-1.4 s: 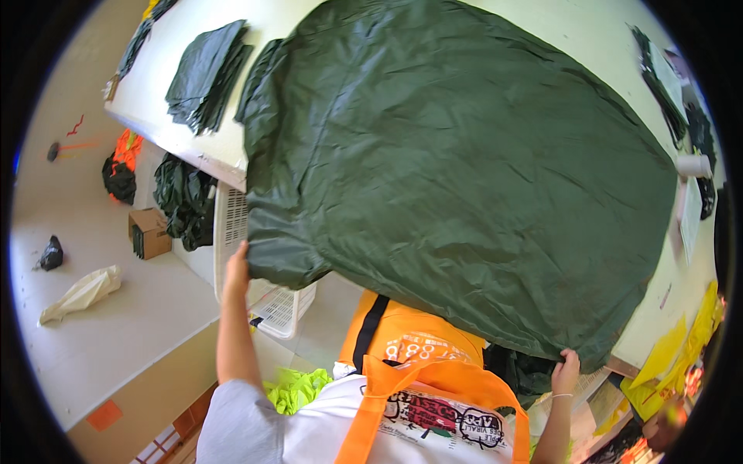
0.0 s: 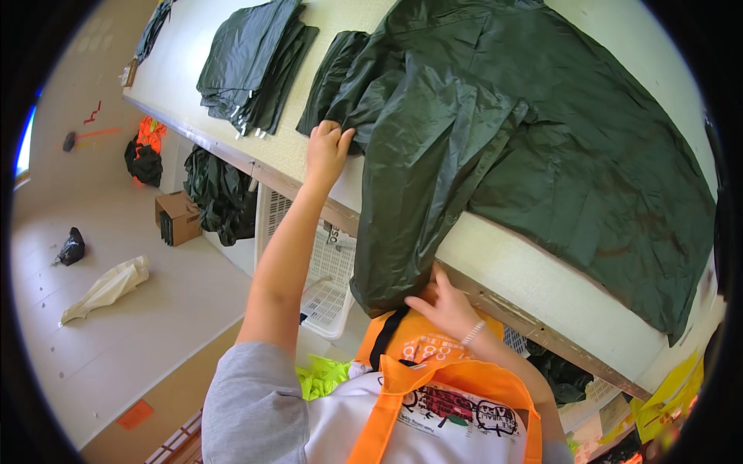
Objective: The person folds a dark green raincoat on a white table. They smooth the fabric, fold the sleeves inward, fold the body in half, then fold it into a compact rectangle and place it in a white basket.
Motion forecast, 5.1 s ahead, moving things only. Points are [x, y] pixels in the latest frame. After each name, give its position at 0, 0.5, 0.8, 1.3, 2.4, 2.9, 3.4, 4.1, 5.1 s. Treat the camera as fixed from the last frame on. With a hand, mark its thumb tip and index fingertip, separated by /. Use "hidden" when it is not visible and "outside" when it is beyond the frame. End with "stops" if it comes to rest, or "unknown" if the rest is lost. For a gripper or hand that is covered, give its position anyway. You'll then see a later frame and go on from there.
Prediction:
dark green raincoat: [511, 139] [525, 141] [534, 149] [572, 154] [590, 153] [576, 134] [620, 145] [596, 227] [504, 172]
left hand: [352, 132]/[341, 137] [350, 134]/[342, 128] [348, 124]/[340, 134] [336, 124]/[327, 110] [481, 139]/[485, 96] outside outside [332, 162]/[320, 145] [378, 177]/[359, 159]
right hand: [417, 299]/[440, 271] [394, 260]/[417, 249] [454, 268]/[457, 280] [659, 207]/[676, 194] [625, 238]/[640, 209] [684, 167]/[675, 128] [707, 194]/[706, 180] [655, 328]/[659, 327] [638, 116]/[637, 100]

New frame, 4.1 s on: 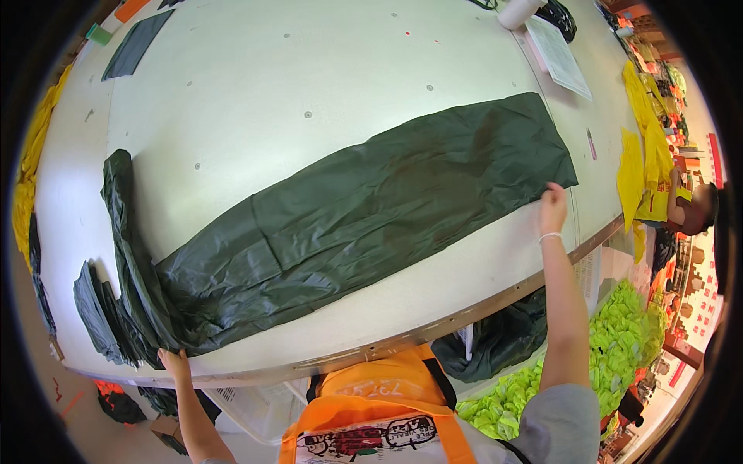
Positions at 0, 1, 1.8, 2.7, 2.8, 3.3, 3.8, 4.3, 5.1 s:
dark green raincoat: [348, 220] [241, 274] [171, 307] [198, 312] [209, 296] [239, 277] [273, 251] [256, 236] [175, 290]
left hand: [182, 347]/[169, 342] [198, 342]/[182, 341] [187, 356]/[171, 342] [126, 306]/[128, 301] [124, 303]/[127, 297] [172, 277]/[142, 282] [262, 245]/[222, 217] [307, 225]/[271, 202] [252, 252]/[251, 226]
right hand: [541, 191]/[547, 184] [198, 170]/[194, 153] [202, 3]/outside [653, 197]/[653, 180] [554, 139]/[559, 136] [373, 211]/[362, 179] [474, 204]/[493, 202] [546, 138]/[539, 133] [116, 270]/[112, 268]

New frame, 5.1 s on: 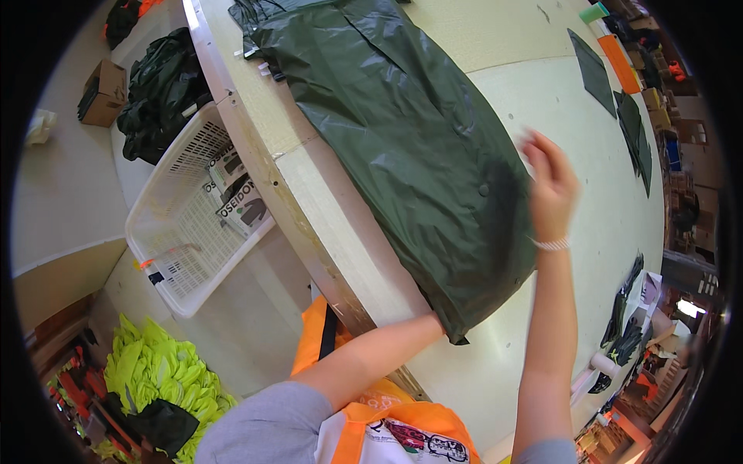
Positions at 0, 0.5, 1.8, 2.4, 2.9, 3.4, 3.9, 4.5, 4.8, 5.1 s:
dark green raincoat: [406, 151] [447, 205] [443, 243] [430, 177] [406, 119] [413, 110] [421, 113] [435, 98] [435, 120] [443, 106]
left hand: [502, 296]/[507, 276] [454, 291]/[469, 294] [427, 353]/[420, 345] [387, 69]/[371, 46] [364, 6]/[351, 7] [358, 108]/[326, 86] [343, 85]/[326, 71] [348, 77]/[355, 59] [370, 98]/[365, 74] [369, 83]/[361, 65]
right hand: [534, 150]/[529, 133] [546, 264]/[536, 280] [508, 308]/[533, 292] [430, 238]/[455, 205] [411, 73]/[421, 54] [466, 91]/[465, 101] [465, 77]/[465, 61] [462, 72]/[443, 45] [459, 81]/[442, 51] [462, 70]/[441, 42]

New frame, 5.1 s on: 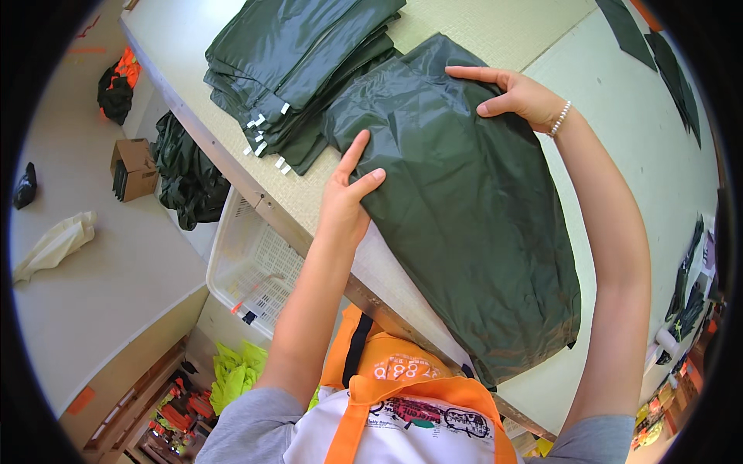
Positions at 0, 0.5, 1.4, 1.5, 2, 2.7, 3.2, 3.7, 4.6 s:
dark green raincoat: [470, 209] [491, 237] [485, 246] [484, 248] [486, 251] [492, 246] [493, 246] [510, 271] [494, 288]
left hand: [387, 174]/[372, 136] [392, 208]/[392, 190] [388, 237]/[383, 204] [391, 221]/[396, 208] [404, 219]/[404, 209] [412, 216]/[411, 206] [406, 237]/[409, 246] [437, 217]/[442, 180] [436, 223]/[443, 182]
right hand: [484, 115]/[449, 73] [511, 139]/[501, 121] [560, 139]/[553, 147] [547, 150]/[550, 155] [525, 136]/[516, 140] [528, 141]/[530, 163] [539, 170]/[542, 178] [509, 167]/[531, 140] [575, 304]/[569, 309]

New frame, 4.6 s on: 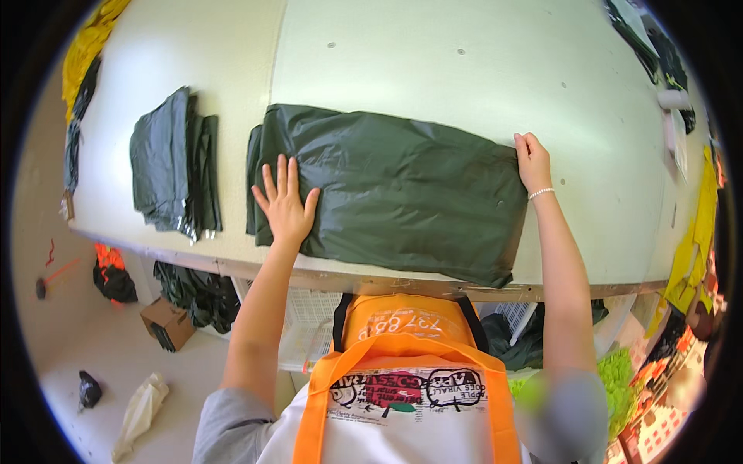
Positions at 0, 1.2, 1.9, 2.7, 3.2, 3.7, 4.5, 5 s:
dark green raincoat: [389, 191] [400, 191] [371, 192] [397, 194] [396, 168] [405, 215] [407, 219] [411, 229]
left hand: [316, 188]/[291, 161] [447, 197]/[427, 162] [347, 192]/[376, 173] [315, 199]/[306, 189] [329, 224]/[306, 197] [358, 256]/[360, 233] [385, 211]/[348, 176] [378, 275]/[358, 262]
right hand: [519, 137]/[522, 147] [531, 214]/[561, 178] [415, 139]/[421, 123] [444, 129]/[469, 109] [528, 148]/[529, 133] [465, 248]/[459, 226] [428, 208]/[459, 170] [438, 259]/[490, 217]

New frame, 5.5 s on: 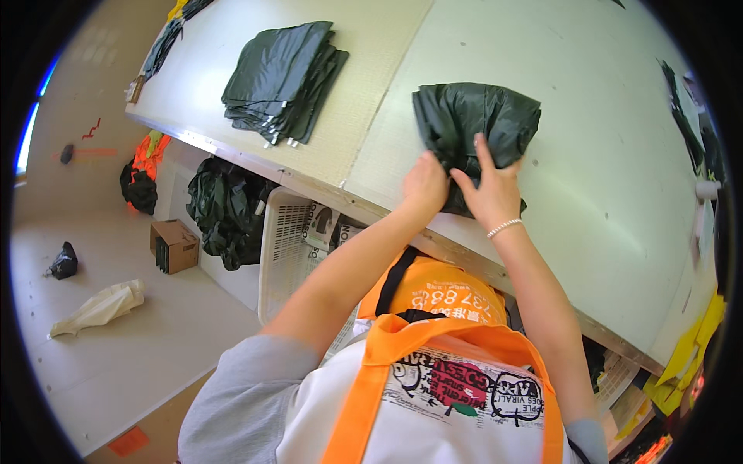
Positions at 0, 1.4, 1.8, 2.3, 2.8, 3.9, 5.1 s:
dark green raincoat: [476, 137] [544, 271] [450, 223] [476, 191] [500, 216] [480, 176] [486, 204]
dark green pouch: [273, 70] [461, 146] [479, 136] [476, 124] [440, 151] [513, 118] [527, 149]
left hand: [450, 179]/[431, 166] [468, 190]/[467, 184] [454, 173]/[454, 173] [427, 173]/[415, 179] [459, 271]/[453, 257] [463, 178]/[467, 162] [470, 204]/[477, 201]
right hand: [462, 177]/[489, 136] [531, 295]/[548, 280] [472, 265]/[476, 232] [481, 221]/[492, 196] [488, 218]/[493, 203] [507, 148]/[521, 152] [523, 151]/[533, 140]

